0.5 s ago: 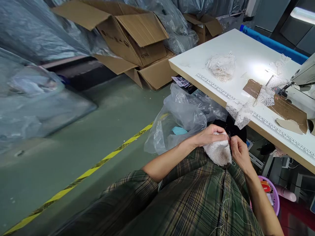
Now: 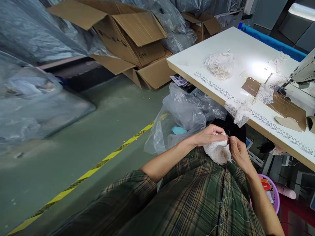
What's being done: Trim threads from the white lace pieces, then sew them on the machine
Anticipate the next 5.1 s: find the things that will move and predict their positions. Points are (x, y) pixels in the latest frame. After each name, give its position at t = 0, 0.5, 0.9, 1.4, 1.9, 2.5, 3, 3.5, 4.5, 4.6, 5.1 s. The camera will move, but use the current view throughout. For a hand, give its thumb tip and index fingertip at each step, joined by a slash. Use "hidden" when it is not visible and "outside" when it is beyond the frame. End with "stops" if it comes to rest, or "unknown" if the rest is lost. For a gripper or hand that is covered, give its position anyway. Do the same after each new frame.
blue-handled thread snips: (229, 140) (232, 146) (248, 132) (230, 161) (233, 131) (232, 128) (233, 143) (238, 144) (237, 143) (236, 143) (240, 143)
white lace piece: (241, 113) (241, 113) (242, 114) (219, 142) (219, 144) (217, 143) (217, 147) (220, 149) (224, 57) stops
white lace piece: (265, 94) (265, 94) (265, 94) (250, 113) (248, 111) stops
left hand: (230, 139)/(225, 142) (228, 137)/(227, 138) (226, 144)/(228, 133) (233, 136)/(236, 126) (233, 127)/(230, 130) (232, 126)/(228, 129) (229, 132)/(228, 133) (220, 148)/(219, 136) (227, 52)/(225, 45) (227, 46)/(225, 37) (241, 120)/(230, 124)
right hand: (231, 136)/(228, 147) (225, 143)/(229, 150) (238, 126)/(237, 125) (219, 159)/(223, 165) (236, 128)/(229, 137) (233, 124)/(230, 135) (221, 145)/(228, 148) (230, 141)/(234, 147) (232, 137)/(231, 143) (232, 137)/(231, 142) (235, 138)/(235, 146)

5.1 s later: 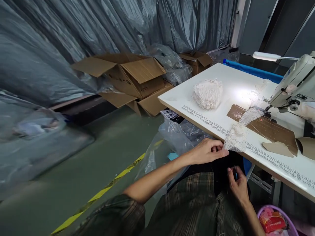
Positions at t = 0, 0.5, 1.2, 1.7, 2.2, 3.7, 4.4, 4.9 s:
blue-handled thread snips: (235, 172) (235, 191) (222, 190) (218, 171) (217, 170) (225, 167) (222, 171) (218, 170)
white lace piece: (236, 138) (207, 175) (207, 192) (206, 183) (204, 177) (206, 176) (206, 178) (207, 174)
white lace piece: (251, 116) (235, 145) (232, 155) (228, 152) stops
left hand: (228, 151)/(219, 155) (195, 194)/(188, 200) (212, 184)/(219, 174) (214, 175)/(215, 174) (213, 171)/(212, 171) (213, 170)/(211, 168) (214, 177)/(212, 175) (215, 169)/(213, 170)
right hand: (228, 168)/(230, 176) (224, 183)/(226, 191) (210, 186)/(209, 185) (219, 170)/(218, 181) (216, 166)/(215, 176) (217, 166)/(216, 166) (213, 171)/(214, 172) (218, 169)/(215, 178)

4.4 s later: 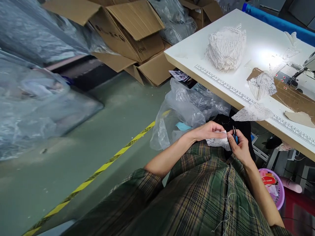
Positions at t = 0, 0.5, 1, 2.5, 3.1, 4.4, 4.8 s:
blue-handled thread snips: (235, 136) (231, 134) (231, 134) (236, 134) (233, 131) (261, 132) (248, 140)
white lace piece: (253, 113) (253, 113) (253, 113) (223, 141) (220, 140) (218, 145) (218, 145)
white lace piece: (262, 86) (262, 86) (262, 86) (262, 86) (262, 86) (250, 107) (239, 119)
left hand: (229, 138)/(225, 138) (229, 133)/(226, 135) (230, 130)/(225, 132) (236, 136)/(232, 136) (234, 133)/(230, 135) (257, 110)/(255, 111) (232, 105)/(230, 104)
right hand: (227, 134)/(227, 136) (233, 133)/(227, 142) (227, 135)/(227, 142) (240, 133)/(232, 142) (235, 128)/(232, 139) (256, 122)/(247, 123) (236, 129)/(233, 133)

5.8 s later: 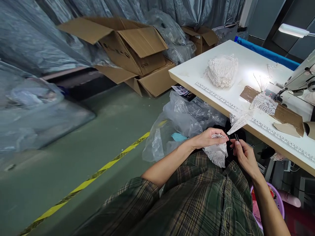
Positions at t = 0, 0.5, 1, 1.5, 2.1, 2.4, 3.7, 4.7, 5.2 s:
blue-handled thread snips: (237, 139) (230, 137) (228, 140) (241, 147) (238, 157) (237, 156) (230, 149) (231, 160) (229, 143)
white lace piece: (240, 121) (240, 121) (240, 121) (240, 121) (220, 152) (219, 153) (215, 152) hidden hidden
white lace piece: (264, 104) (264, 104) (264, 104) (264, 104) (249, 127) (245, 126) (245, 126) (216, 153) (215, 153)
white lace piece: hidden hidden hidden hidden (254, 94) (250, 96) (250, 96) (236, 116) (234, 119)
left hand: (229, 141)/(227, 142) (228, 140)/(227, 142) (227, 141)/(226, 143) (231, 135)/(230, 127) (231, 137)/(234, 135) (229, 143)/(226, 144) (226, 143)/(224, 141) (227, 135)/(236, 138) (227, 148)/(227, 145)
right hand: (235, 141)/(229, 143) (231, 134)/(228, 145) (228, 137)/(226, 146) (230, 144)/(234, 147) (227, 151)/(224, 152) (229, 151)/(224, 153) (224, 145)/(224, 152) (220, 156)/(218, 158) (232, 143)/(227, 151)

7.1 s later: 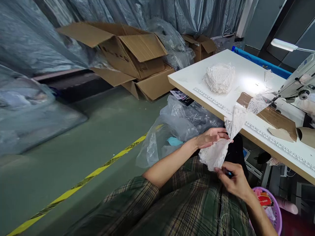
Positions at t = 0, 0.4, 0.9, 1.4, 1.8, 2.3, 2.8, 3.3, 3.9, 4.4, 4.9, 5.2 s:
blue-handled thread snips: (228, 172) (230, 146) (225, 147) (226, 146) (238, 143) (229, 166) (230, 147) (226, 142) (235, 148) (233, 144) (227, 146) (226, 146)
white lace piece: (236, 121) (233, 123) (233, 123) (233, 123) (233, 122) (212, 151) (210, 156) (211, 155) (213, 156) (211, 157) (208, 157) (208, 157)
white lace piece: (258, 104) (257, 109) (257, 109) (257, 109) (257, 109) (244, 124) (241, 129) stops
left hand: (219, 139)/(230, 137) (224, 150)/(224, 148) (224, 146)/(223, 147) (224, 147)/(222, 149) (214, 152)/(218, 144) (218, 126)/(230, 140) (226, 147)/(226, 145) (226, 147)/(224, 145) (226, 146)/(226, 139) (228, 148)/(223, 148) (225, 147)/(223, 147) (225, 146)/(222, 147)
right hand: (216, 169)/(218, 177) (232, 147)/(224, 153) (226, 142)/(223, 152) (223, 148)/(223, 155) (230, 137)/(232, 135) (217, 161)/(220, 169) (233, 144)/(226, 153) (226, 139)/(226, 149) (226, 147)/(227, 151) (224, 142)/(224, 143) (229, 145)/(226, 155) (227, 144)/(226, 154)

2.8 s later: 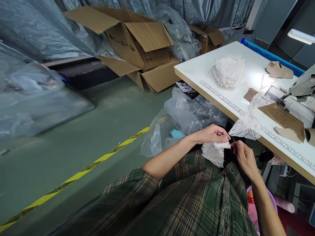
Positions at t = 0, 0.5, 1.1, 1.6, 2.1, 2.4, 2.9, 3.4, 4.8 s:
blue-handled thread snips: (234, 143) (230, 138) (239, 145) (237, 141) (231, 142) (230, 142) (238, 149) (246, 144) (244, 138)
white lace piece: (246, 127) (246, 127) (246, 127) (246, 127) (246, 127) (246, 127) (246, 127) (234, 140) (233, 138)
white lace piece: (260, 101) (260, 101) (260, 101) (260, 101) (260, 101) (260, 101) (260, 101) (256, 117) (256, 117)
left hand: (231, 143)/(230, 141) (230, 143)/(228, 141) (231, 142)/(230, 135) (232, 144)/(227, 144) (229, 142)/(227, 142) (229, 142)/(226, 142) (232, 135)/(231, 126) (233, 148)/(231, 148) (244, 135)/(240, 135)
right hand: (238, 141)/(230, 149) (231, 135)/(229, 145) (230, 143)/(231, 148) (228, 138)/(228, 139) (233, 141)/(229, 151) (231, 140)/(229, 150) (231, 145)/(232, 145) (236, 140)/(234, 142) (245, 139)/(237, 140)

